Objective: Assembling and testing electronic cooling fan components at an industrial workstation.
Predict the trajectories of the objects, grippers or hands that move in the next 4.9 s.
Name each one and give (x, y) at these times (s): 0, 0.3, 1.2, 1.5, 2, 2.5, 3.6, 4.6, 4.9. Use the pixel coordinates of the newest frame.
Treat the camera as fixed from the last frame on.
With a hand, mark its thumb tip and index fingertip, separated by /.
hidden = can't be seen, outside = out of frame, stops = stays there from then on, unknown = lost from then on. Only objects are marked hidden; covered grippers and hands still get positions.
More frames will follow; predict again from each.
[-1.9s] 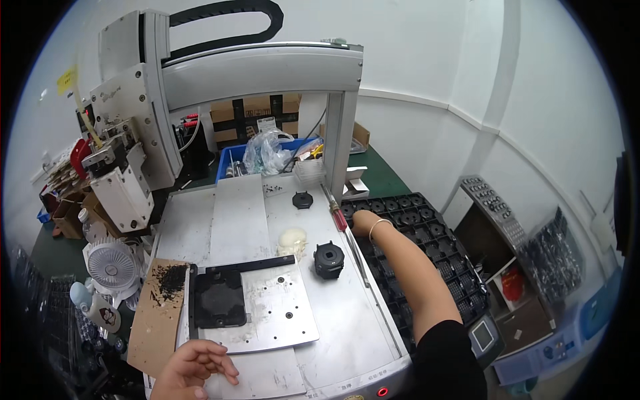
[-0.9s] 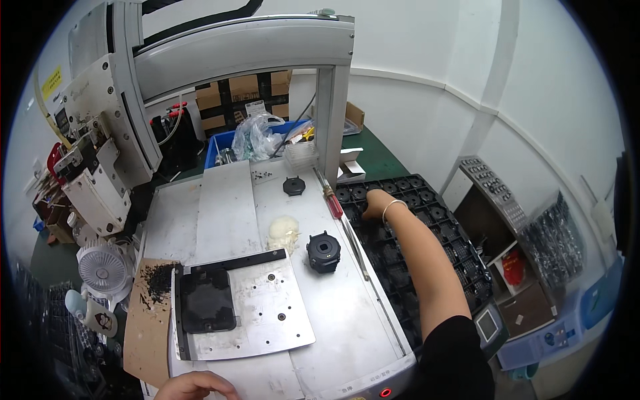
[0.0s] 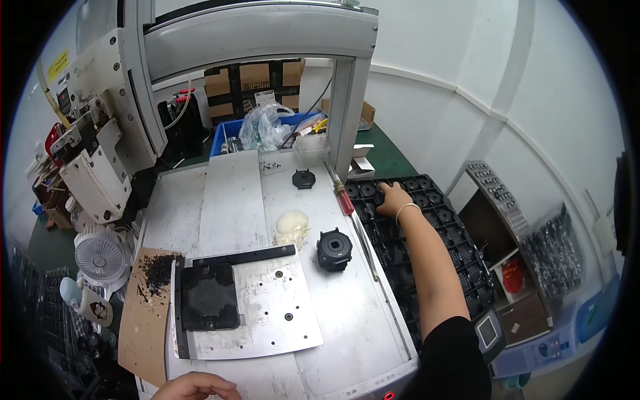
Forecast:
stack of round black plastic parts: (382, 195) (387, 195) (229, 297) (204, 391) (190, 351) (199, 360) (212, 361) (171, 344) (184, 371)
empty black plastic compartment tray: (430, 268) (430, 268) (430, 268) (430, 268) (424, 276) (429, 273) (431, 294) stops
left hand: outside/(229, 379) outside/(229, 387) (182, 383)/(219, 323) (183, 384)/(206, 324) (171, 337)/(193, 318) (170, 346)/(196, 330) (181, 348)/(207, 328) (165, 342)/(177, 322) (196, 395)/(174, 356)
right hand: (379, 211)/(387, 193) (384, 210)/(389, 195) (256, 317)/(238, 270) outside/(177, 361) (490, 284)/(470, 285) (465, 293)/(451, 295) (423, 263)/(445, 238) (188, 362)/(186, 322) (187, 371)/(184, 343)

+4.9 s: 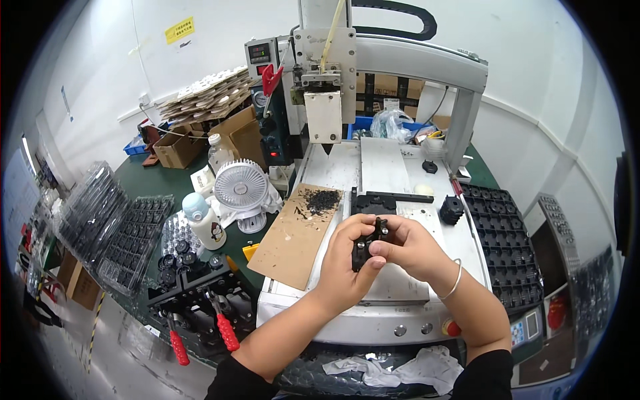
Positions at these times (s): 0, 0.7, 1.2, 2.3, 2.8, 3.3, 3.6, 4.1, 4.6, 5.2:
stack of round black plastic parts: (367, 245) (369, 236) (387, 231) (370, 254) (369, 259) (355, 255) (352, 249) (343, 256) (331, 266) (360, 247)
left hand: (382, 255)/(369, 229) (381, 242)/(371, 224) (388, 252)/(381, 224) (352, 224)/(370, 217) (377, 259)/(381, 228) (350, 251)/(364, 224) (341, 245)/(358, 224) (329, 247)/(351, 235) (316, 252)/(333, 240) (360, 236)/(374, 224)
right hand: (369, 245)/(364, 231) (377, 233)/(371, 221) (384, 225)/(379, 221) (363, 275)/(360, 231) (360, 281)/(361, 238) (530, 170)/(520, 171) (535, 269)/(538, 271) (513, 234)/(516, 234) (511, 225)/(517, 223) (441, 171)/(435, 164)

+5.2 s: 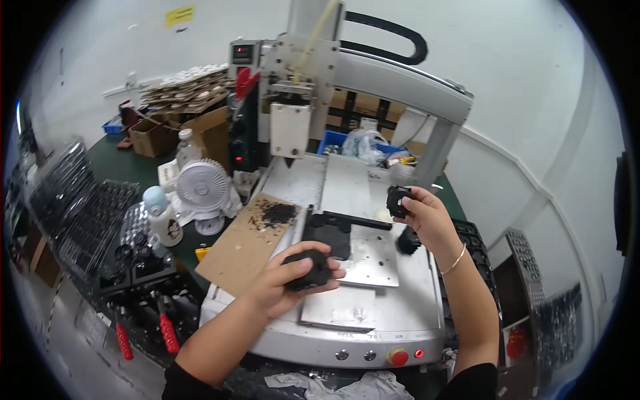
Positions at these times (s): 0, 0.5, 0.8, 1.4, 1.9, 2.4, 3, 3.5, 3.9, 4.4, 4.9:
stack of round black plastic parts: (306, 270) (310, 278) (310, 279) (340, 272) (399, 211) (421, 262) (416, 262) stops
stack of round black plastic parts: hidden hidden hidden hidden hidden hidden hidden hidden hidden (432, 203) (423, 220)
left hand: (307, 260)/(326, 248) (316, 259)/(335, 258) (315, 263)/(333, 254) (323, 312)/(308, 264) outside unknown
right hand: (406, 201)/(401, 192) (334, 261)/(323, 243) (328, 280)/(319, 253) (322, 293)/(328, 250) (386, 224)/(400, 205) (414, 268)/(435, 253) (436, 245)/(460, 221) (447, 216)/(457, 213) (412, 220)/(417, 218) (427, 209)/(438, 205) (422, 221)/(434, 217)

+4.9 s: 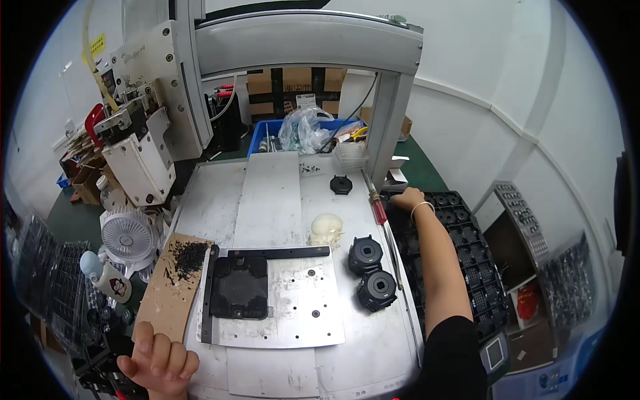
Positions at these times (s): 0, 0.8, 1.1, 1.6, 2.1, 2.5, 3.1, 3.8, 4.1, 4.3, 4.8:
stack of round black plastic parts: (392, 201) (415, 189) (411, 192) (422, 182) (424, 194) (444, 190) (440, 210) (234, 295) (235, 327) (238, 333) (235, 360)
left hand: (120, 353)/(141, 347) (120, 357)/(138, 352) (122, 357)/(140, 352) (122, 353)/(137, 349) (123, 353)/(131, 346) (129, 361)/(133, 359) outside/(132, 395) (189, 277)/(236, 275) (202, 295)/(237, 294) (215, 304)/(249, 302) (232, 363)/(249, 328)
right hand: (390, 203)/(404, 194) (410, 199)/(419, 180) (405, 200)/(414, 188) (415, 185)/(425, 177) (421, 199)/(432, 191) (438, 197)/(444, 185) (440, 219)/(439, 206) (231, 321)/(211, 256) (231, 359)/(204, 302) (236, 359)/(208, 301) (235, 380)/(196, 325)

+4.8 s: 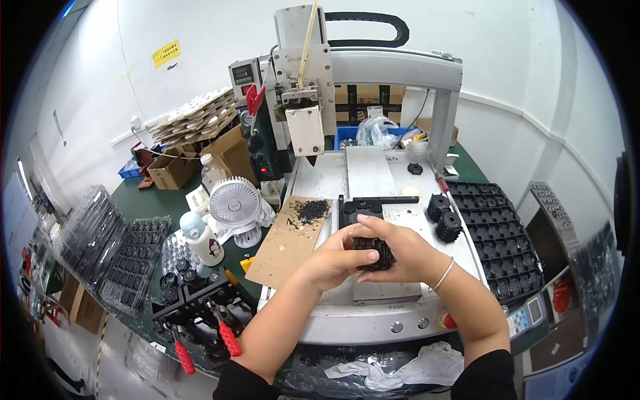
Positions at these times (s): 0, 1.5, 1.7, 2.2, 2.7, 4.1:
stack of round black plastic parts: (373, 253) (369, 251) (372, 251) (382, 244) (386, 236) (465, 244)
left hand: (374, 251)/(381, 232) (381, 260)/(369, 211) (384, 262)/(371, 211) (397, 266)/(380, 210) (396, 260)/(378, 206) (322, 211)/(342, 209)
right hand: (363, 281)/(359, 217) (367, 266)/(358, 238) (367, 265)/(358, 241) (375, 261)/(367, 242) (369, 252)/(362, 234) (473, 206)/(492, 181)

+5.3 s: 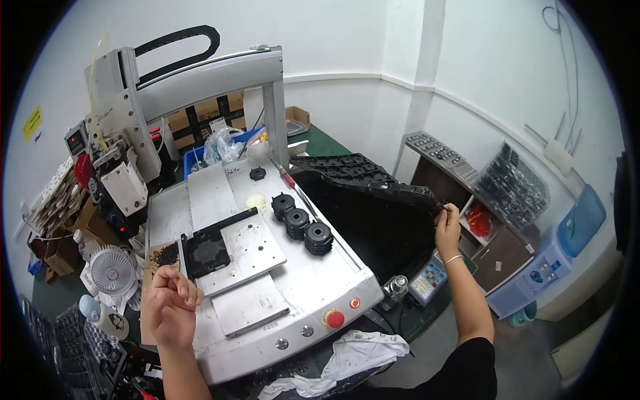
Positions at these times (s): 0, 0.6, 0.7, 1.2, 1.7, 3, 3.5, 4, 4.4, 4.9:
empty black plastic compartment tray: (375, 205) (377, 211) (374, 206) (424, 214) (439, 223) (408, 206) stops
round black plastic parts: hidden hidden hidden hidden hidden (348, 214) (337, 199) (327, 190) (318, 185) (311, 190)
left hand: (159, 291)/(171, 272) (160, 290)/(173, 272) (159, 289)/(173, 272) (166, 289)/(180, 273) (181, 284)/(194, 272) (169, 294)/(184, 279) (170, 298)/(187, 286) (171, 304)/(184, 292) (167, 304)/(180, 292) (162, 305)/(175, 291)
right hand: (437, 215)/(439, 206) (406, 233)/(397, 229) (411, 232)/(404, 228) (491, 232)/(485, 216) (512, 202)/(506, 192) (348, 221)/(353, 213) (348, 211)/(339, 201) (336, 198)/(332, 191) (327, 196)/(323, 188) (320, 200)/(312, 190)

